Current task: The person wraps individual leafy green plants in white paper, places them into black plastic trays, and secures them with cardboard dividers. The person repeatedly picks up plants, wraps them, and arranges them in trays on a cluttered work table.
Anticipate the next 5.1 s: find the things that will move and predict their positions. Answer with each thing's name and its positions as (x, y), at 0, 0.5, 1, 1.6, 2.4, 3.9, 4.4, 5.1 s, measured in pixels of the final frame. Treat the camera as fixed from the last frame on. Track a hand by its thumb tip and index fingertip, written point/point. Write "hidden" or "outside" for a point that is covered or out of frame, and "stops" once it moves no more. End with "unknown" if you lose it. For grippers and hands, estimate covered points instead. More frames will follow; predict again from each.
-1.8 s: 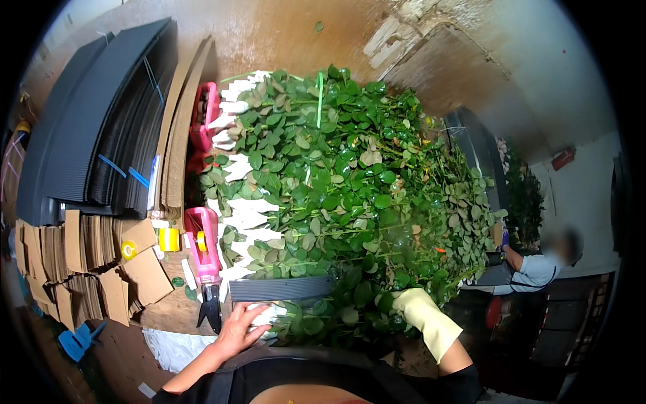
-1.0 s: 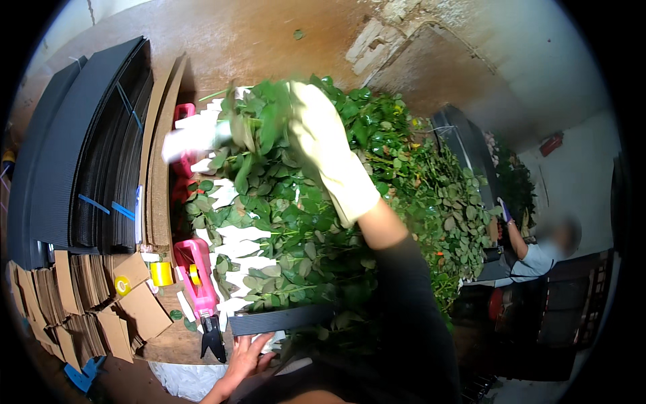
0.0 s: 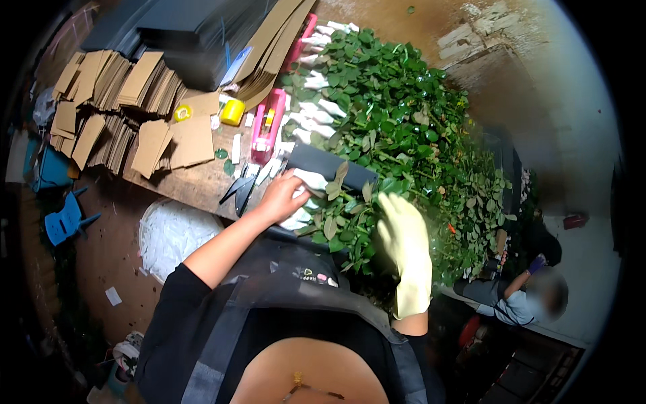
white flower net sleeve: (311, 180) (311, 179) (285, 177) (282, 187) (226, 180) hidden hidden hidden
white flower net sleeve: hidden (304, 199) (304, 199) (301, 196) (241, 206) hidden hidden hidden
left hand: (307, 194)/(305, 185) (309, 182)/(300, 179) (296, 181)/(289, 182) (293, 190)/(282, 191) (244, 177)/(242, 187) (295, 230)/(294, 187) (292, 231)/(294, 188) (294, 219)/(293, 189)
right hand: (376, 220)/(379, 194) (326, 190)/(335, 190) (323, 195)/(333, 190) (320, 207)/(327, 190) (317, 220)/(331, 184) (311, 225)/(316, 223) (306, 221)/(311, 215) (306, 204)/(311, 203)

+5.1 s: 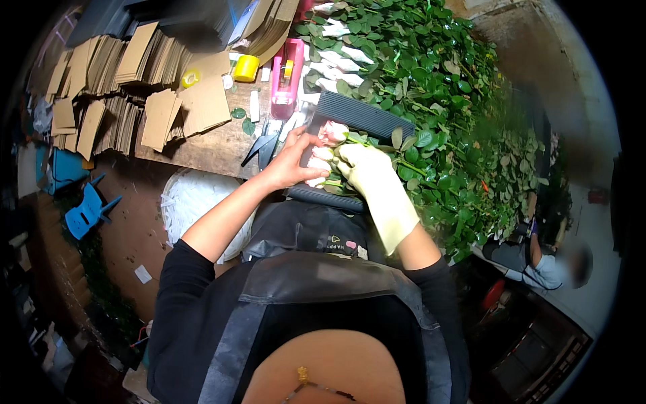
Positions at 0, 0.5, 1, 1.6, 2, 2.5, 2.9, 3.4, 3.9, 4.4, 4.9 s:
leafy rose stem with pink bud: (389, 151) (389, 151) (389, 151) (394, 156) (401, 159) (401, 159) (401, 159) (401, 159) (401, 159) hidden hidden
brown cardboard divider: (206, 104) (206, 104) (206, 104) (206, 104) (206, 104) (219, 101) (333, 145) (338, 156) (333, 161) (353, 144) (337, 132)
left hand: (324, 177)/(321, 144) (324, 163)/(317, 150) (327, 153)/(319, 135) (325, 151)/(317, 137) (276, 130)/(266, 118) (235, 121)/(211, 101) (318, 180)/(298, 126) (329, 176)/(346, 136) (323, 184)/(344, 136) (337, 143)/(345, 131) (324, 183)/(342, 170)
right hand: (336, 160)/(342, 159) (343, 156)/(351, 148) (340, 155)/(345, 152) (344, 153)/(341, 131) (373, 154)/(372, 130) (369, 165)/(369, 144) (343, 160)/(342, 151) (344, 156)/(342, 162) (359, 220)/(363, 221) (350, 158)/(352, 146) (358, 117)/(365, 92)

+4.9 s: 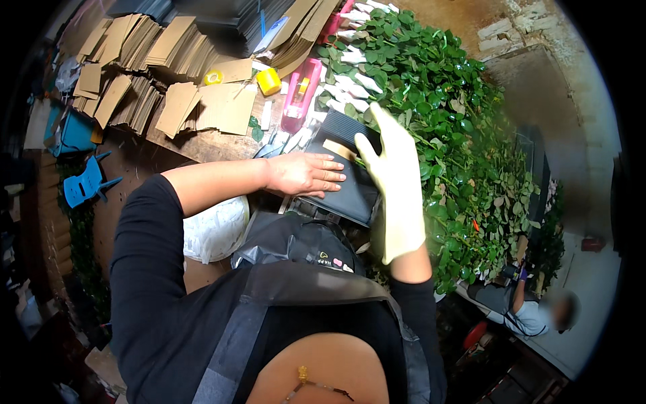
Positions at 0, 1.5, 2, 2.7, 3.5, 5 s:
black stapler: hidden (290, 163) hidden hidden hidden (422, 217)
left hand: (320, 197)/(338, 187) (276, 177)/(285, 158) (266, 169)/(267, 161) (284, 175)/(287, 166) (308, 124)/(310, 114) (340, 207)/(372, 169)
right hand: (361, 139)/(371, 116) (352, 192)/(348, 168) (355, 192)/(349, 168) (357, 190)/(346, 165) (354, 195)/(348, 168) (384, 207)/(396, 198)

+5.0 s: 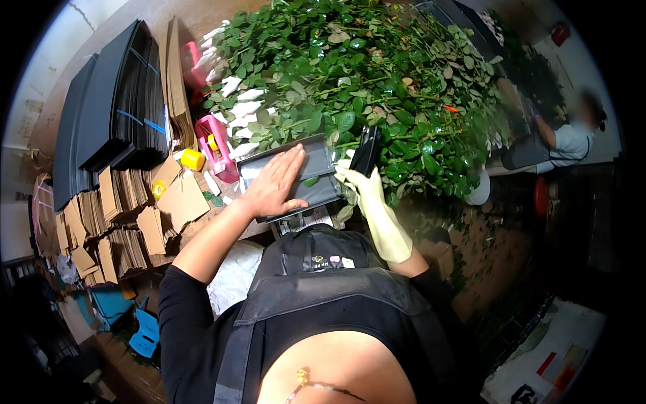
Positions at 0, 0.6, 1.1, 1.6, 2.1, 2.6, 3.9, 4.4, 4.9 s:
black stapler: (365, 154) (342, 187) (341, 182) (243, 207) (235, 214) stops
left hand: (308, 202)/(304, 153) (306, 200)/(308, 165) (302, 205)/(290, 171) (259, 217)/(238, 195) (217, 152)/(222, 160) (245, 174)/(244, 184) (221, 194)/(231, 197) (240, 163)/(243, 157) (318, 124)/(323, 106)
right hand: (343, 170)/(350, 153) (351, 209)/(358, 181) (348, 200)/(352, 176) (340, 178)/(340, 155) (308, 213)/(304, 185) (322, 202)/(316, 175) (237, 242)/(246, 241) (280, 242)/(270, 244) (346, 211)/(338, 219)

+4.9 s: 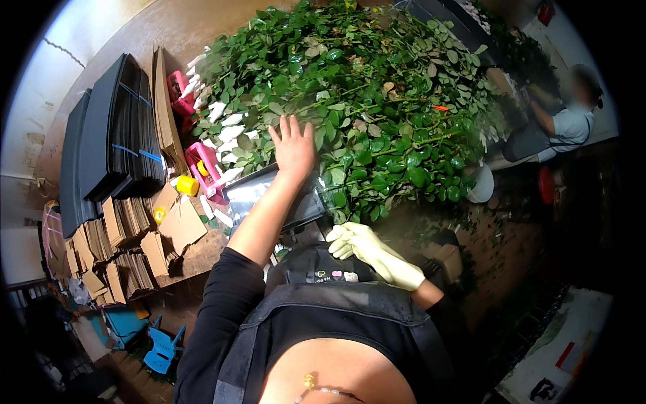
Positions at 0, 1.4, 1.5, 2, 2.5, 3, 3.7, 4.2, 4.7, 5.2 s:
black corrugated wrap with roses: (278, 200) (296, 193) (315, 213) (476, 328) (499, 322) (456, 338) (446, 301) (447, 283) (466, 272) hidden
left hand: (302, 141)/(307, 122) (226, 191)/(271, 182) (224, 185)/(290, 167) (531, 335)/(531, 305) (540, 299)/(535, 297) (456, 281)/(439, 275) (288, 251)/(273, 248) (270, 278)/(260, 276) (256, 287)/(246, 282) (100, 210)/(88, 209)
right hand: (337, 226)/(329, 235) (268, 264)/(282, 239) (374, 240)/(375, 218) (472, 315)/(465, 301) (503, 338)/(501, 325) (470, 367)/(464, 361) (454, 323)/(449, 326) (433, 285)/(431, 287) (379, 236)/(369, 230) (287, 219)/(281, 205)

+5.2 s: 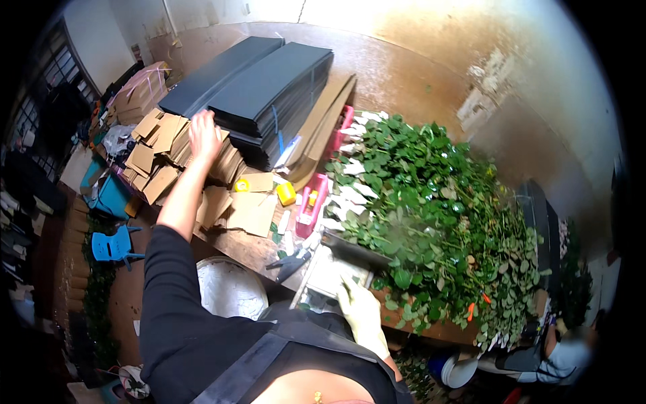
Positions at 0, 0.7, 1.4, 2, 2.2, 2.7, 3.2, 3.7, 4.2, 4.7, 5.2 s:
black corrugated sheet: (222, 74) (227, 71) (419, 228) (356, 261) (358, 261) (346, 271) (350, 271) (376, 260) (355, 271) stops
brown cardboard divider: (252, 214) (252, 214) (252, 214) (252, 214) (252, 214) (252, 214) (252, 214) (256, 212) (319, 266) (331, 273) (329, 273)
left hand: (215, 128)/(209, 115) (240, 85)/(231, 85) (321, 218)/(320, 195) (332, 263)/(328, 274) (321, 256)/(316, 250) (335, 291)/(349, 260) (336, 291)/(349, 261) (344, 279)/(352, 257) (334, 286)/(349, 266) (311, 274)/(321, 260) (316, 287)/(329, 270)
right hand: (342, 290)/(345, 277) (345, 287)/(351, 269) (477, 256)/(484, 232) (380, 234)/(388, 234) (373, 238)/(376, 233) (365, 262)/(369, 252) (329, 296)/(328, 272) (269, 241)/(268, 208) (349, 265)/(339, 257) (335, 275)/(335, 280) (398, 257)/(397, 248)

